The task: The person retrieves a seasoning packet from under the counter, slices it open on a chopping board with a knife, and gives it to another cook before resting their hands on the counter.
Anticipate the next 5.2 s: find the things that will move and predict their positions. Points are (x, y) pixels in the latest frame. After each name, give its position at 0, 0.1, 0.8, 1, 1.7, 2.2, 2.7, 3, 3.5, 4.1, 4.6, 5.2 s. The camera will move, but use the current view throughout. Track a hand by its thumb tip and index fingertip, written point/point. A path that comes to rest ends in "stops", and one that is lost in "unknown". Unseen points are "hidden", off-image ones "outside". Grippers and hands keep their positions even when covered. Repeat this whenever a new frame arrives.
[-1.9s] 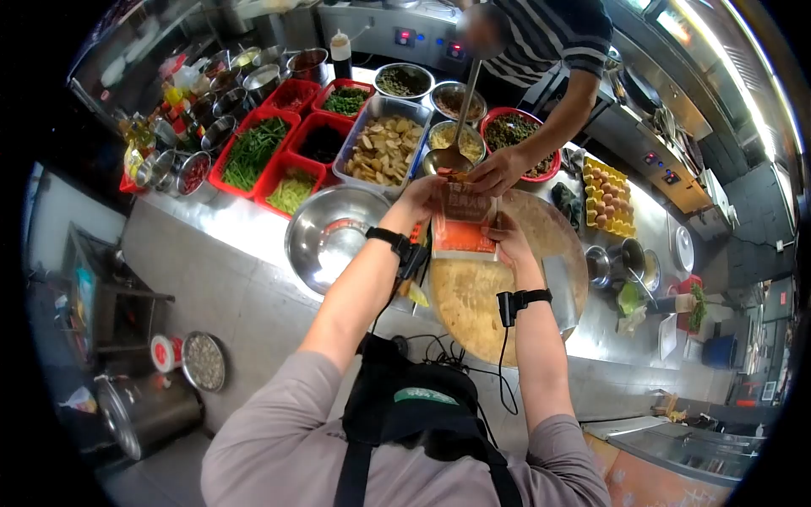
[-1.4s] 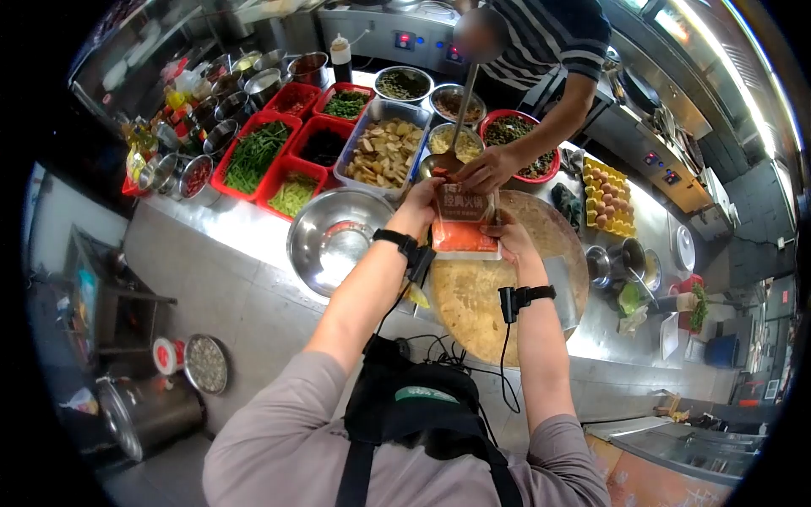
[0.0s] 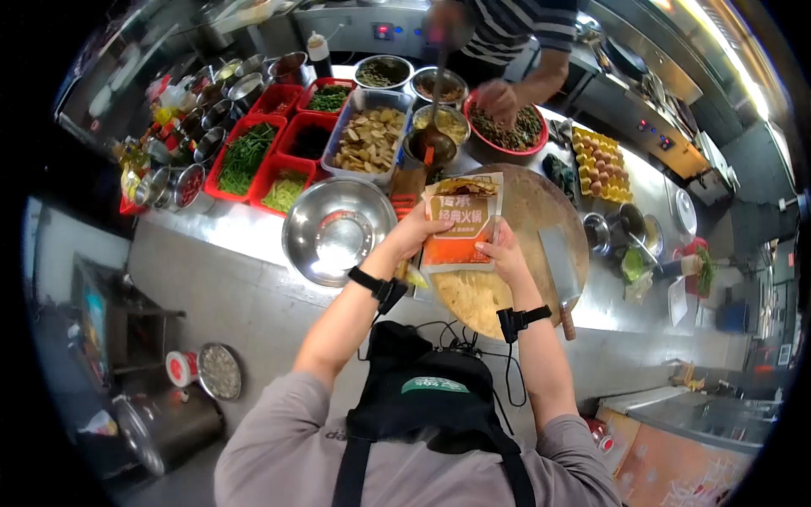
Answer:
orange and white seasoning packet: (461, 222) (472, 243) (544, 380) (559, 388) (575, 393) (549, 360) hidden hidden hidden hidden hidden hidden
stainless steel cabinet door: hidden hidden (503, 320) (503, 320) (517, 310) (454, 362) (433, 379) (439, 372) (442, 367) (506, 337) (510, 323) (510, 323)
left hand: (453, 222)/(452, 198) (461, 252)/(462, 227) (524, 395)/(539, 357) (526, 378)/(538, 355) (561, 336)/(566, 326) (487, 433)/(496, 426) (460, 443)/(462, 441) (462, 431)/(464, 426) (469, 429)/(471, 427) (516, 377)/(521, 370) (559, 359)/(562, 336) (587, 365)/(599, 348)
right hand: (477, 247)/(481, 219) (484, 273)/(491, 243) (543, 397)/(542, 385) (558, 408)/(559, 400) (568, 408)/(571, 403) (547, 377)/(549, 371) (497, 303)/(494, 297) (472, 297)/(475, 292) (478, 316)/(478, 308) (563, 400)/(561, 394) (562, 393)/(561, 383) (599, 380)/(602, 369)

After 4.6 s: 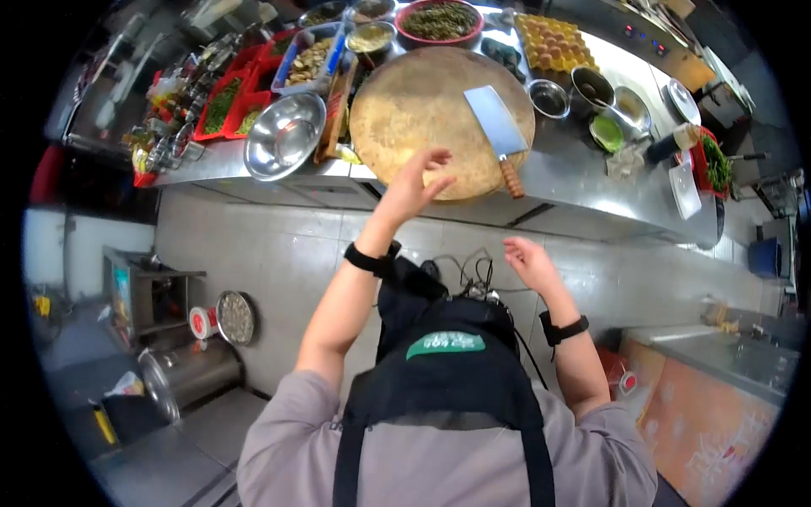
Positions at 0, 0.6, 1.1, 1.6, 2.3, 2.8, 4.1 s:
crumpled off-white cloth: (626, 164) (626, 164) (624, 163) (620, 185) (637, 223) (651, 161) (642, 161)
left hand: (452, 180)/(447, 150) (526, 213)/(537, 188) (592, 226)/(598, 201) (583, 228)/(580, 198) (642, 230)/(644, 227) (510, 153)/(511, 144) (433, 159)/(423, 148)
right hand: (506, 259)/(505, 246) (574, 258)/(578, 246) (631, 174)/(645, 155) (633, 192)/(630, 181) (648, 231)/(643, 217) (653, 179)/(660, 164) (490, 145)/(488, 129)

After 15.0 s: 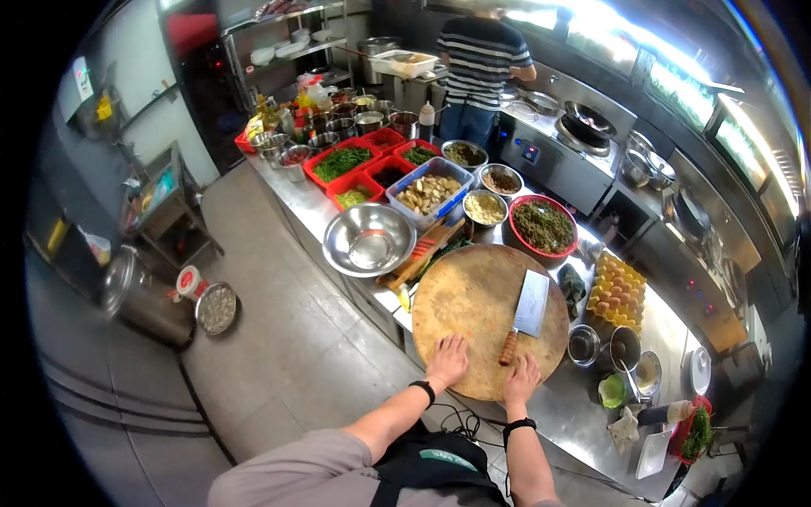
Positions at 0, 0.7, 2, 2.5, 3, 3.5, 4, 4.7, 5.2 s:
left hand: (465, 355)/(464, 342) (465, 355)/(465, 342) (466, 354)/(466, 344) (466, 357)/(465, 345) (466, 357)/(468, 344) (466, 355)/(466, 342) (485, 356)/(472, 342) stops
right hand: (514, 369)/(520, 357) (513, 369)/(521, 357) (514, 369)/(521, 358) (514, 369)/(522, 357) (525, 382)/(528, 370) (580, 432)/(588, 422) (595, 442)/(606, 435) stops

